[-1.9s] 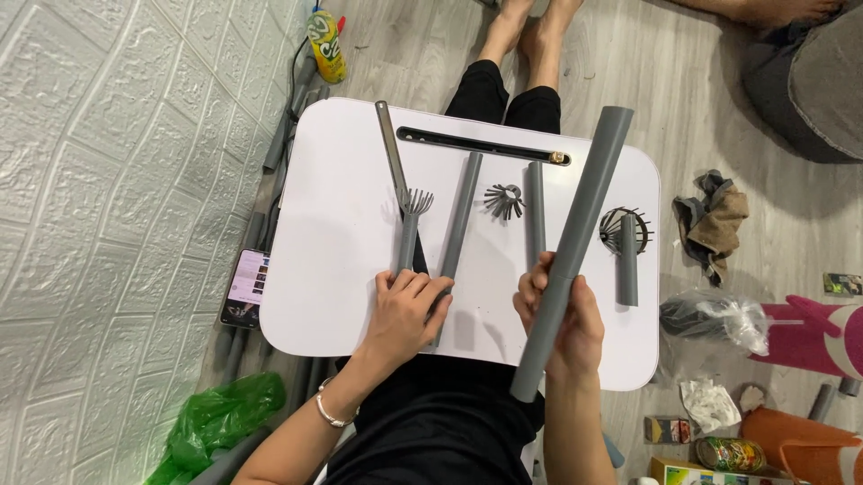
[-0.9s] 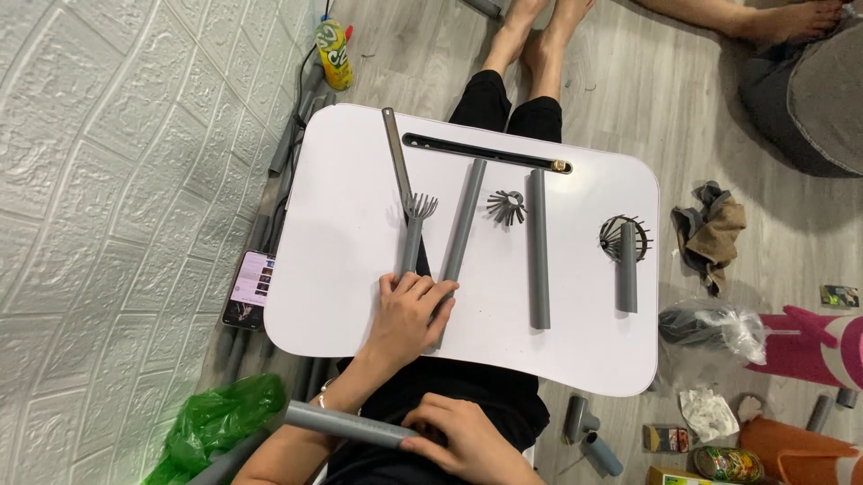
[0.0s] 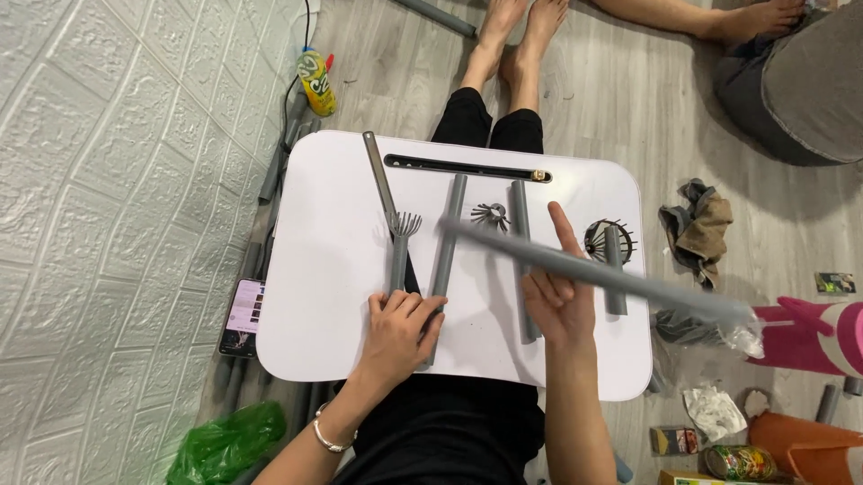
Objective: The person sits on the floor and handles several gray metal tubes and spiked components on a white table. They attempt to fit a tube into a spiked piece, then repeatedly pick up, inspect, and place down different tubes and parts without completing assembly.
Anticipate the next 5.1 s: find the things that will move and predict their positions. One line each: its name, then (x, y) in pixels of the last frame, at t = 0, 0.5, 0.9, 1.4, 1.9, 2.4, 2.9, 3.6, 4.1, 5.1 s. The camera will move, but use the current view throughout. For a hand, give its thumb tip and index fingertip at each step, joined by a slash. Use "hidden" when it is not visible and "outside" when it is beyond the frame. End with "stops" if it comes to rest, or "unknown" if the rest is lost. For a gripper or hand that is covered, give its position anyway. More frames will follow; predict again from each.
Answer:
long thick gray pipe: (587, 271) (596, 258) (564, 267) (568, 308) (556, 269) (541, 277) (569, 299) (517, 325) (584, 302) (528, 279)
right hand: (569, 245)/(555, 202) (612, 272)/(573, 252) (569, 283)/(558, 254) (545, 266)/(539, 296) (558, 270)/(545, 245) (561, 280)/(541, 248) (509, 273)/(563, 227) (540, 292)/(484, 305) (562, 262)/(536, 223) (551, 279)/(518, 260)

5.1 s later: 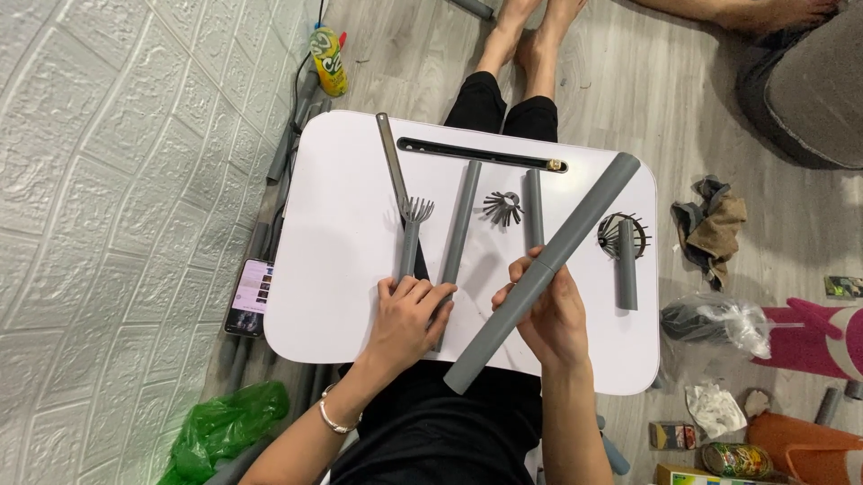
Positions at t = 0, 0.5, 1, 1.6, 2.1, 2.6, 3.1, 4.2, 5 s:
long thick gray pipe: (542, 272) (521, 293) (549, 283) (549, 243) (514, 262) (584, 244) (622, 268) (636, 236) (618, 253)
short gray pipe: (626, 264) (626, 264) (626, 264) (645, 269) (699, 259) stops
small gray splayed spiked piece: (503, 207) (503, 207) (503, 207) (483, 276) (467, 299) stops
medium gray pipe: (534, 240) (534, 240) (534, 240) (534, 240) (530, 253) (492, 260) stops
right hand: (566, 273)/(532, 253) (536, 286)/(507, 256) (571, 255)/(524, 224) (522, 330)/(511, 331) (509, 269)/(508, 247) (585, 262)/(564, 234) (613, 226)/(598, 188) (648, 244)/(709, 225) (623, 277)/(691, 254)

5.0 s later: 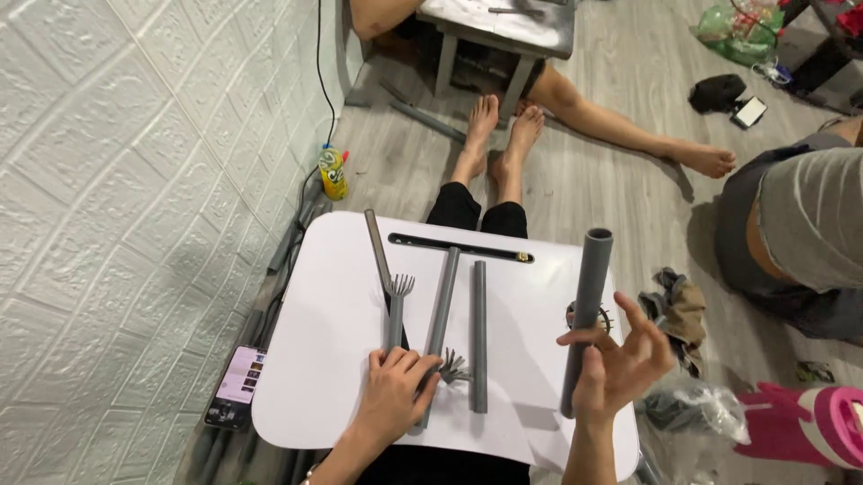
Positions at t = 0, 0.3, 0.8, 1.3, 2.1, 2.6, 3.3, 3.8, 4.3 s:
long thick gray pipe: (584, 323) (604, 316) (736, 304) outside (606, 364) (628, 362) (695, 323) (761, 301) (846, 336)
short gray pipe: (662, 328) (662, 328) (662, 328) (662, 328) (662, 328) (664, 334) (625, 325) (512, 313) (512, 313)
right hand: (592, 346)/(645, 323) (723, 359)/(691, 272) (666, 289)/(733, 284) outside (601, 346)/(601, 348) (612, 351)/(626, 341) (658, 313)/(659, 309) (754, 278)/(768, 237) outside

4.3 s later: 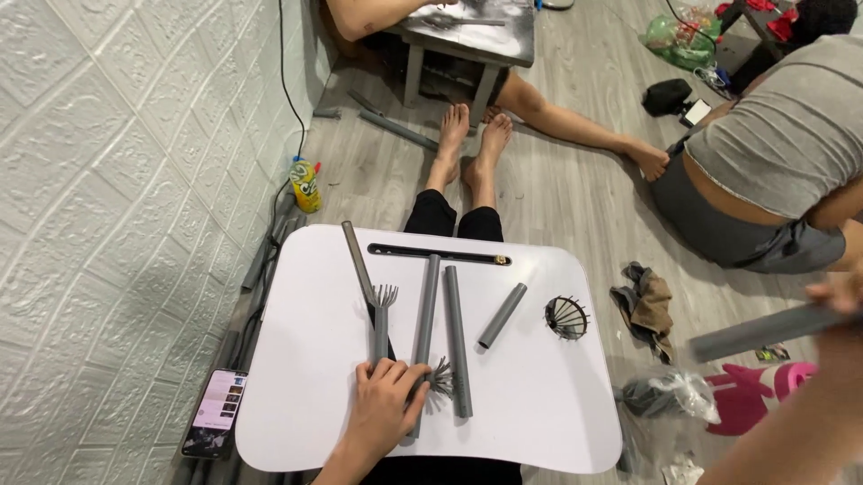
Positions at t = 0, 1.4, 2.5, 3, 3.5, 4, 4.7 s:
long thick gray pipe: (816, 318) (521, 336) (590, 309) (566, 327) (607, 318) (624, 311) (541, 339)
right hand: outside (526, 306)/(498, 329) (589, 368)/(622, 352) (667, 318)/(604, 267) (584, 311)/(590, 281) (569, 339)/(670, 314) (514, 306)/(498, 265)

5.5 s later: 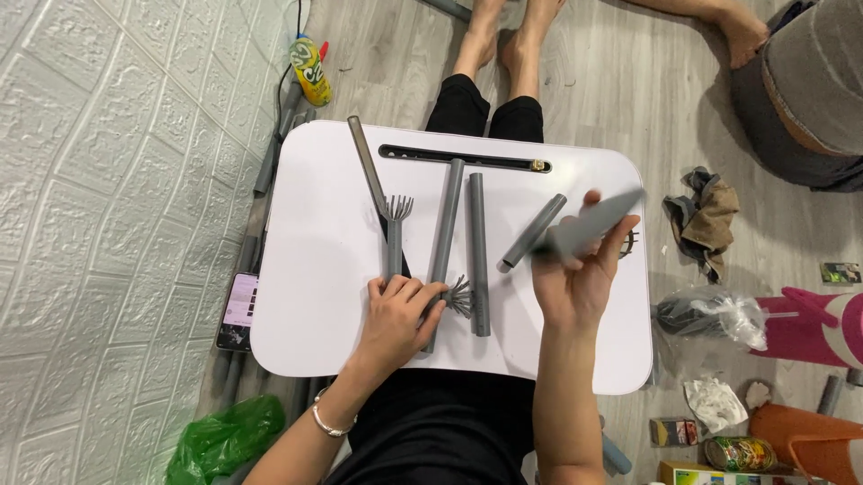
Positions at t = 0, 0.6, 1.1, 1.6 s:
long thick gray pipe: (589, 225) (651, 183) (605, 312) (418, 411)
right hand: (636, 219)/(595, 192) (684, 307)/(620, 268) (647, 334)/(742, 255) (419, 424)/(419, 399)

